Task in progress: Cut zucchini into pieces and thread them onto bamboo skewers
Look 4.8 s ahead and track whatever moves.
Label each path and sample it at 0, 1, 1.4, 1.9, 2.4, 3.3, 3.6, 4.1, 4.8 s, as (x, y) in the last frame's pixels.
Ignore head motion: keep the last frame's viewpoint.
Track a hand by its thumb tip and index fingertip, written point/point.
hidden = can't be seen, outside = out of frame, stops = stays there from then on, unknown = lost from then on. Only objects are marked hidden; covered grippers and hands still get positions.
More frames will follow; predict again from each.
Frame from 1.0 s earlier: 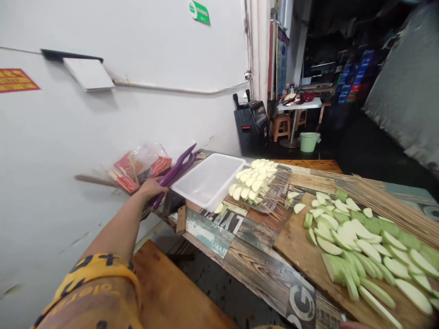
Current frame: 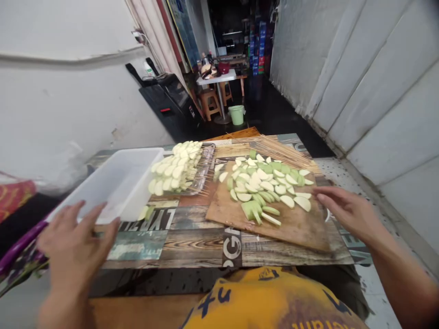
bamboo skewer: hidden hidden (273, 133) (328, 253) (330, 239) (293, 233) (293, 233) (295, 232) (294, 236)
half-moon zucchini slice: hidden hidden hidden (257, 196) (298, 194) (266, 197) (266, 197) (270, 199) (270, 202)
left hand: (138, 221)/(127, 204) (265, 208)/(276, 201) (259, 211)/(258, 204) (266, 197)/(262, 195) (293, 193)/(289, 192) (263, 196)/(264, 195) (263, 195)/(264, 195) (266, 197)/(267, 197) (267, 199)/(265, 200)
right hand: (317, 197)/(311, 192) (281, 159)/(282, 155) (293, 148)/(292, 148) (333, 256)/(323, 251) (349, 267)/(334, 251) (315, 265)/(304, 250) (315, 265)/(304, 250) (315, 263)/(301, 252) (310, 264)/(301, 258)

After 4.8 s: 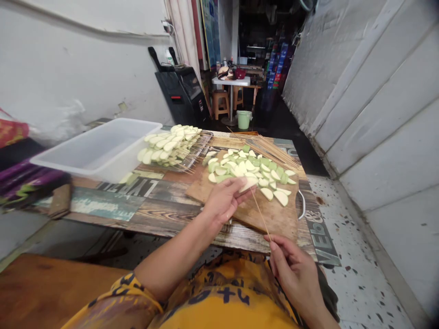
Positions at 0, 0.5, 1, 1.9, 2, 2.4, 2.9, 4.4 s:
half-moon zucchini slice: (248, 183) (248, 184) (250, 187) (248, 188) (248, 188) (249, 190) (254, 198) (268, 236)
left hand: (245, 180)/(244, 180) (246, 180)/(244, 180) (249, 183)/(246, 184) (249, 183)/(249, 186) (249, 183)/(249, 186) (247, 185)/(249, 187) (257, 197)/(257, 199) (245, 192)/(245, 189)
right hand: (271, 244)/(265, 241) (272, 249)/(263, 240) (272, 243)/(261, 238) (266, 244)/(261, 239) (266, 243)/(260, 239) (266, 237)/(257, 239) (264, 234)/(259, 238) (272, 253)/(266, 242)

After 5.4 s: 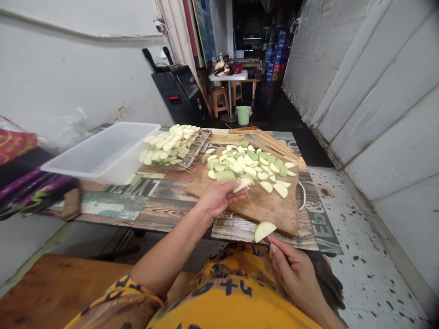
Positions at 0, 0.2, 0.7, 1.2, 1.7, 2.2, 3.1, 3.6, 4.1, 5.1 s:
bamboo skewer: (259, 218) (260, 219) (259, 219) (259, 220) (260, 220) (260, 218) (262, 214) (265, 219) (277, 213) (262, 217)
half-moon zucchini slice: (264, 230) (264, 231) (265, 232) (264, 233) (264, 231) (263, 225) (264, 219) (265, 215) (278, 218) (267, 230)
half-moon zucchini slice: (242, 185) (242, 185) (241, 185) (241, 185) (245, 187) (247, 183) (254, 193) (262, 203) (275, 205) (262, 217)
left hand: (239, 183)/(243, 183) (240, 183)/(243, 182) (238, 183)/(243, 183) (238, 183)/(243, 183) (243, 184)/(245, 185) (246, 179)/(248, 180) (250, 186)/(251, 187) (260, 193)/(262, 196) (240, 188)/(247, 187) (242, 182)/(248, 183)
right hand: (271, 250)/(262, 239) (271, 249)/(262, 239) (272, 251)/(262, 240) (271, 251)/(261, 242) (268, 247)/(259, 244) (268, 241)/(259, 235) (267, 234)/(258, 233) (270, 229)/(262, 229) (283, 232)/(274, 230) (273, 246)/(264, 242)

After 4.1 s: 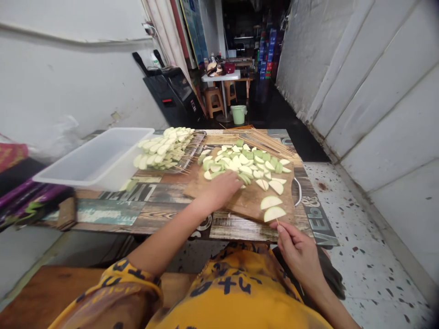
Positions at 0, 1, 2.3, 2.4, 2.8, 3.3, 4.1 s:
bamboo skewer: (273, 209) (259, 214) (258, 214) (258, 214) (259, 214) (266, 208) (285, 212)
half-moon zucchini slice: (274, 214) (264, 226) (262, 225) (263, 225) (263, 223) (269, 217) (288, 223)
half-moon zucchini slice: (271, 202) (259, 214) (257, 213) (257, 213) (258, 212) (264, 205) (284, 211)
half-moon zucchini slice: hidden (240, 182) (243, 188) (244, 188) (246, 189) (258, 194) (279, 197)
left hand: (236, 187)/(243, 185) (238, 181)/(243, 181) (241, 186)/(245, 184) (242, 186)/(245, 184) (245, 188)/(249, 187) (251, 187)/(255, 183) (258, 190)/(265, 188)
right hand: (279, 228)/(271, 226) (270, 242)/(262, 238) (268, 238)/(258, 237) (268, 237)/(259, 236) (268, 237)/(260, 236) (276, 232)/(268, 230) (292, 239)/(284, 235)

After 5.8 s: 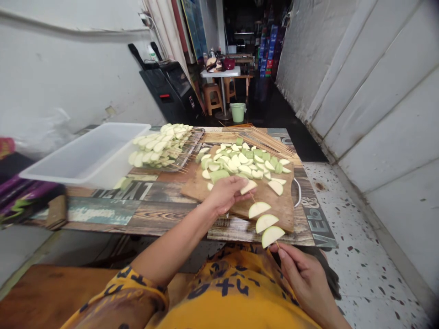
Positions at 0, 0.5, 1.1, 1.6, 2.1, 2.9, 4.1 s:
half-moon zucchini slice: (248, 186) (249, 187) (251, 188) (251, 188) (252, 187) (255, 192) (255, 194)
left hand: (248, 181)/(249, 183) (251, 180)/(250, 183) (250, 182)/(250, 184) (250, 182)/(253, 185) (250, 182)/(253, 184) (254, 186)/(258, 190) (256, 186)/(259, 191)

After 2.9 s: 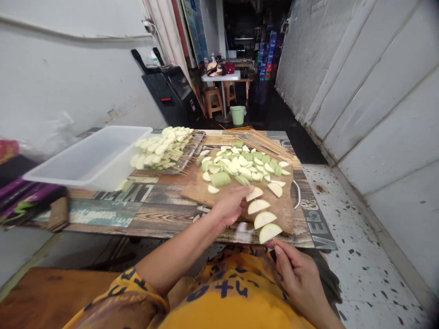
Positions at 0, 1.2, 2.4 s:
half-moon zucchini slice: (265, 219) (263, 218) (202, 181)
half-moon zucchini slice: (258, 207) (257, 207) (193, 174)
half-moon zucchini slice: (254, 194) (254, 196) (184, 165)
left hand: (254, 188)/(257, 192) (256, 188)/(259, 193) (195, 178)/(208, 179)

